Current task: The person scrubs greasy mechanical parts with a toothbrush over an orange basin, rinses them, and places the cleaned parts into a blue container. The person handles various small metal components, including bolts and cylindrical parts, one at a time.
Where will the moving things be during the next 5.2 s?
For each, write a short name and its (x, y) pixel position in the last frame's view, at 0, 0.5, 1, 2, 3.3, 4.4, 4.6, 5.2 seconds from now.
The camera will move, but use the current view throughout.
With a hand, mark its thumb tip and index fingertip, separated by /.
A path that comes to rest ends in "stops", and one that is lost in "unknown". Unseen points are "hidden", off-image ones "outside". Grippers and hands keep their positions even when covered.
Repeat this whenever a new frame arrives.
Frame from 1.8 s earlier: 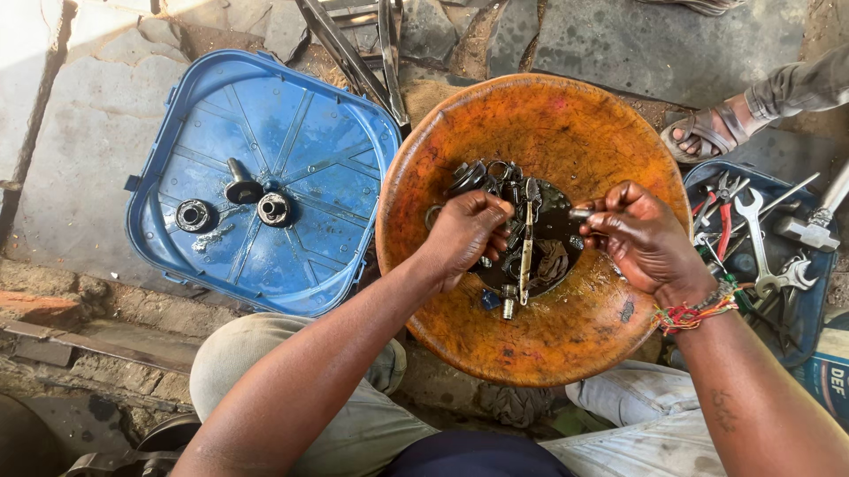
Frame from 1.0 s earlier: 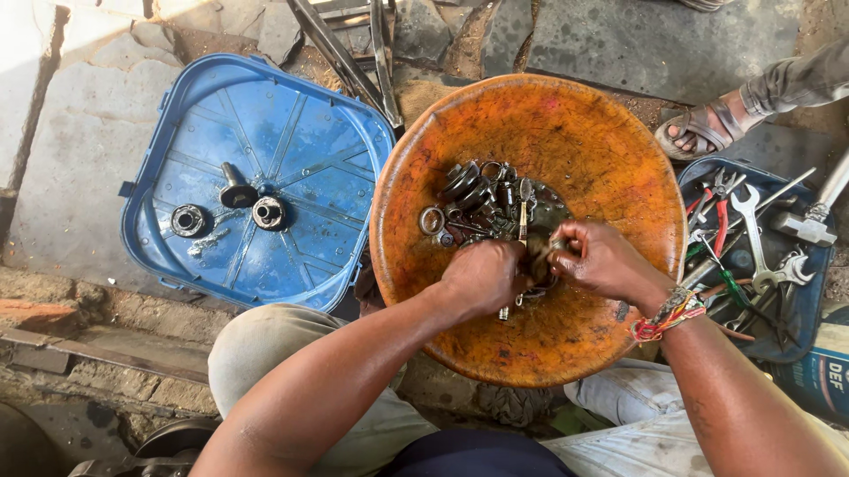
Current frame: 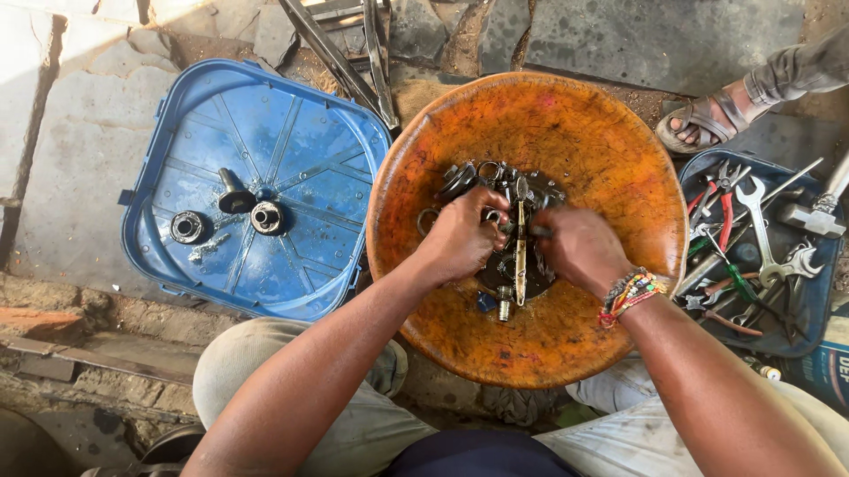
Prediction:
long steel bolt: (540, 232) (566, 217) (541, 225) (548, 223) (554, 211) (569, 226) stops
small round steel nut: (494, 219) hidden hidden hidden (539, 211) (539, 221) stops
left hand: (497, 228)/(506, 206) (506, 192)/(506, 216) (518, 204)/(515, 225) (532, 215)/(532, 216) (546, 218)/(544, 210) (551, 224)/(548, 215) (537, 210)/(526, 220) (537, 203)/(533, 221)
right hand: (545, 238)/(536, 228) (556, 219)/(552, 206) (522, 237)/(522, 217) (536, 227)/(531, 223) (546, 222)/(552, 213) (556, 224)/(555, 213) (547, 222)/(552, 214) (548, 226)/(551, 221)

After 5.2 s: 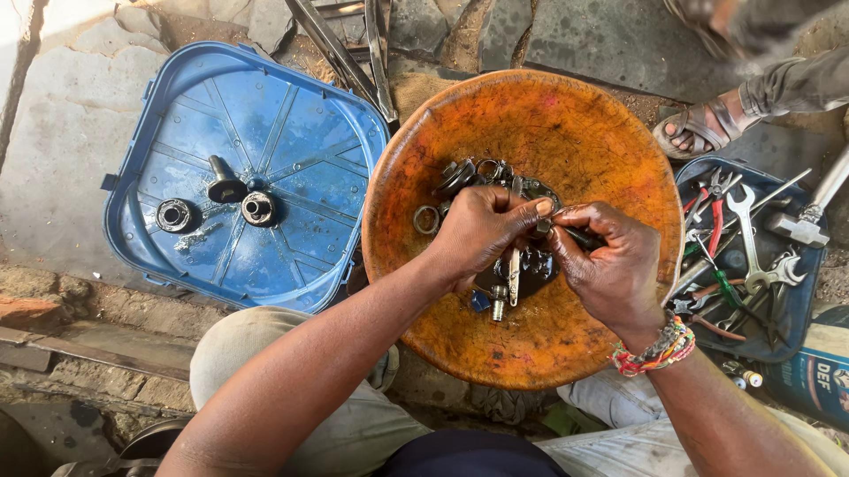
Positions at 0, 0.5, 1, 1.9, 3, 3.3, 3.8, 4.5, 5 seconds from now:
small oily brown rag: hidden hidden hidden hidden (566, 249) (564, 244) (560, 235) (553, 218) (576, 198)
small round steel nut: (544, 227) (543, 229) (549, 223) (549, 223) (517, 185) (511, 191) (509, 198) (529, 208) hidden
left hand: (546, 207)/(539, 226) (548, 205)/(548, 212) (553, 205)/(553, 203) (552, 236)/(541, 233) (516, 205)/(524, 178) (510, 207)/(517, 181) (509, 217)/(516, 192) (519, 228)/(530, 205) (504, 223)/(524, 201)
right hand: (556, 232)/(559, 227) (558, 233)/(562, 227) (561, 228)/(566, 225) (561, 232)/(562, 225) (559, 243)/(562, 230) (541, 253)/(540, 234) (538, 270)/(546, 241) (540, 240)/(537, 213) (556, 213)/(571, 191)

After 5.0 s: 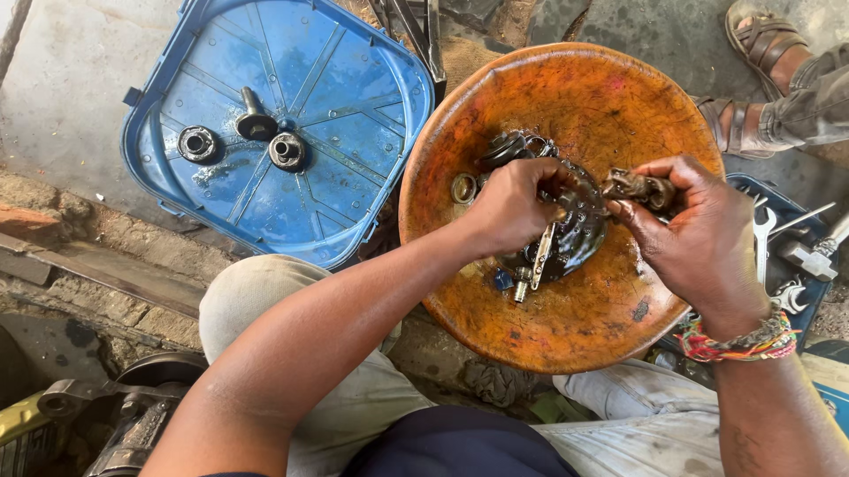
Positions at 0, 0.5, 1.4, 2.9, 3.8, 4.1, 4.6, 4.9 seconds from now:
small oily brown rag: (639, 189) hidden hidden hidden hidden hidden (606, 238) (616, 221)
long steel bolt: hidden (664, 221) hidden (306, 90) stops
left hand: (548, 208)/(572, 189) (589, 235)/(606, 211) (593, 176)/(581, 157) (269, 20)/(259, 11) (523, 248)/(529, 218) (512, 246)/(534, 212) (564, 224)/(580, 194) (581, 230)/(582, 202)
right hand: (616, 203)/(634, 181) (673, 223)/(672, 195) (611, 186)/(603, 157) (587, 200)/(580, 186) (595, 261)/(607, 224) (600, 261)/(620, 219) (602, 265)/(593, 241) (613, 245)/(612, 214)

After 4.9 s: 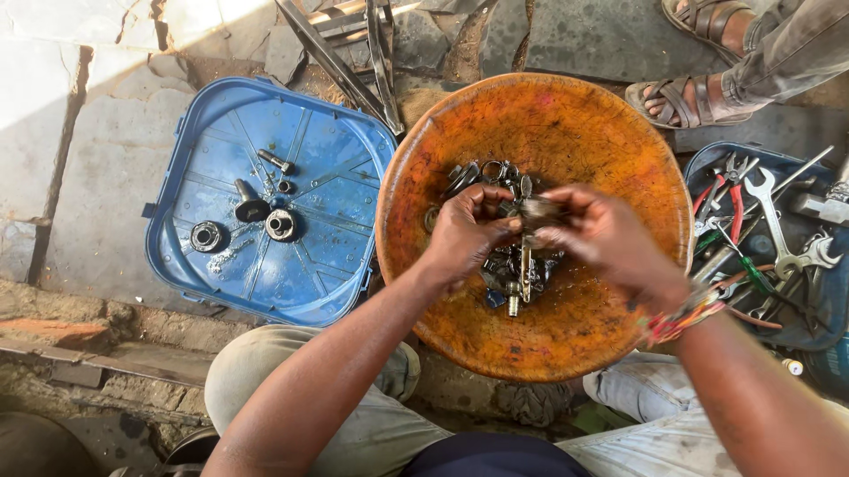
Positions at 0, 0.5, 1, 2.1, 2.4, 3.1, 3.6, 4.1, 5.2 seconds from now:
small oily brown rag: (544, 212) (534, 219) (553, 211) (569, 203) (573, 216) (554, 215) (552, 209) (551, 222) (548, 223)
threaded cylindrical metal fitting: (511, 212) (518, 216) (535, 228) (529, 216) (532, 218) (495, 178) (516, 211) (540, 231) (541, 222)
left hand: (517, 227)/(515, 202) (509, 205)/(518, 235) (542, 236)/(533, 222) (526, 232)/(522, 210) (511, 206)/(515, 209) (502, 191)/(498, 177) (510, 228)/(506, 206) (544, 243)/(525, 228) (535, 225)/(538, 251)
right hand: (545, 234)/(541, 206) (536, 231)/(531, 219) (553, 204)/(545, 219) (558, 222)/(548, 201) (554, 223)/(549, 218) (547, 232)/(558, 214) (559, 211)/(547, 196) (552, 198)/(554, 217) (561, 197)/(571, 223)

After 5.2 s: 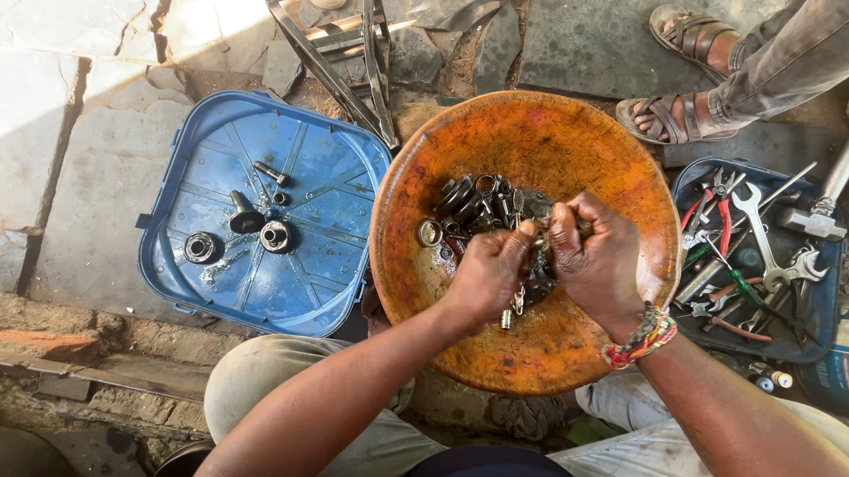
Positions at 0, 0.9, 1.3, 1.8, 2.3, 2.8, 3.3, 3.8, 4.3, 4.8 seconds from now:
dirty white toothbrush: (519, 299) (519, 299) (519, 299) (519, 299) (566, 222) (519, 229) (539, 228) (515, 242) (583, 242) (531, 256)
small oily brown rag: (548, 236) (548, 233) (543, 227) (547, 296) stops
threaded cylindrical metal fitting: (539, 235) (538, 239) (529, 226) (506, 215) (501, 211) (502, 222) (507, 225) (506, 239) (501, 228) (505, 234)
left hand: (533, 237)/(535, 263) (534, 226)/(526, 262) (514, 229)/(524, 248) (503, 225)/(506, 208) (507, 221)/(502, 204) (509, 233)/(515, 206) (513, 236)/(526, 211) (505, 243)/(523, 215) (505, 245)/(515, 215) (514, 249)/(524, 219)
right hand: (558, 210)/(569, 236) (554, 206)/(561, 222) (546, 215)/(555, 222) (522, 249)/(535, 245) (582, 249)/(579, 215) (559, 231)/(552, 233) (562, 227)/(556, 227) (567, 231)/(560, 228) (588, 235)/(596, 233) (555, 240)/(536, 239)

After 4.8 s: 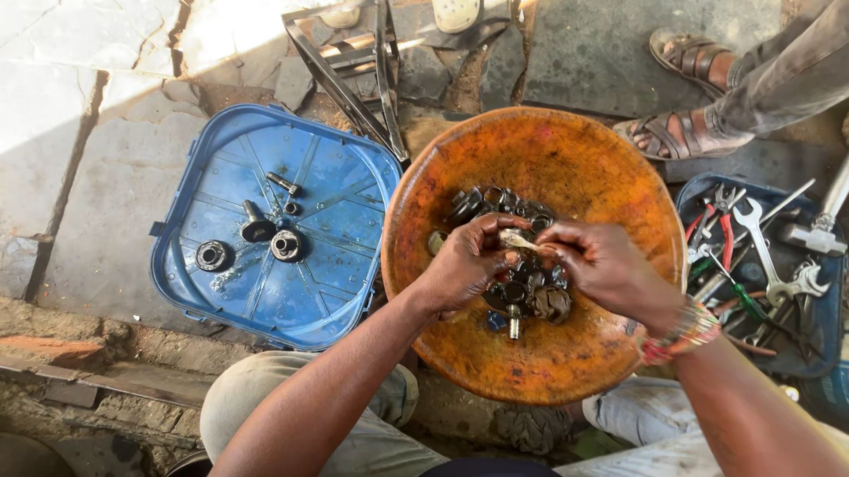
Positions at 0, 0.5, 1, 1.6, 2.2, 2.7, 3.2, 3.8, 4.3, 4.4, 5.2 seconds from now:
dirty white toothbrush: (536, 248) (585, 219) (572, 264) (556, 226) (587, 254) (581, 254) (619, 230) (588, 262) (564, 233) (583, 228) (599, 278)
threaded cylindrical metal fitting: (509, 242) (509, 238) (507, 236) (507, 233) (498, 234) (506, 232) (508, 224) stops
left hand: (519, 257)/(529, 228) (515, 251)/(528, 218) (508, 244)/(506, 224) (501, 239)/(517, 216) (484, 232)/(510, 216) (512, 248)/(522, 218) (506, 232)/(523, 208) (498, 230)/(513, 213) (486, 220)/(511, 209) (486, 219)/(512, 208) (505, 232)/(507, 210)
right hand: (559, 249)/(540, 249) (573, 235)/(569, 237) (581, 258)/(578, 264) (558, 238)/(551, 234) (588, 252)/(582, 249) (548, 244)/(541, 241) (575, 231)/(568, 230) (568, 257)/(568, 262) (561, 232)/(557, 228) (555, 240)/(555, 234) (585, 268)/(588, 274)

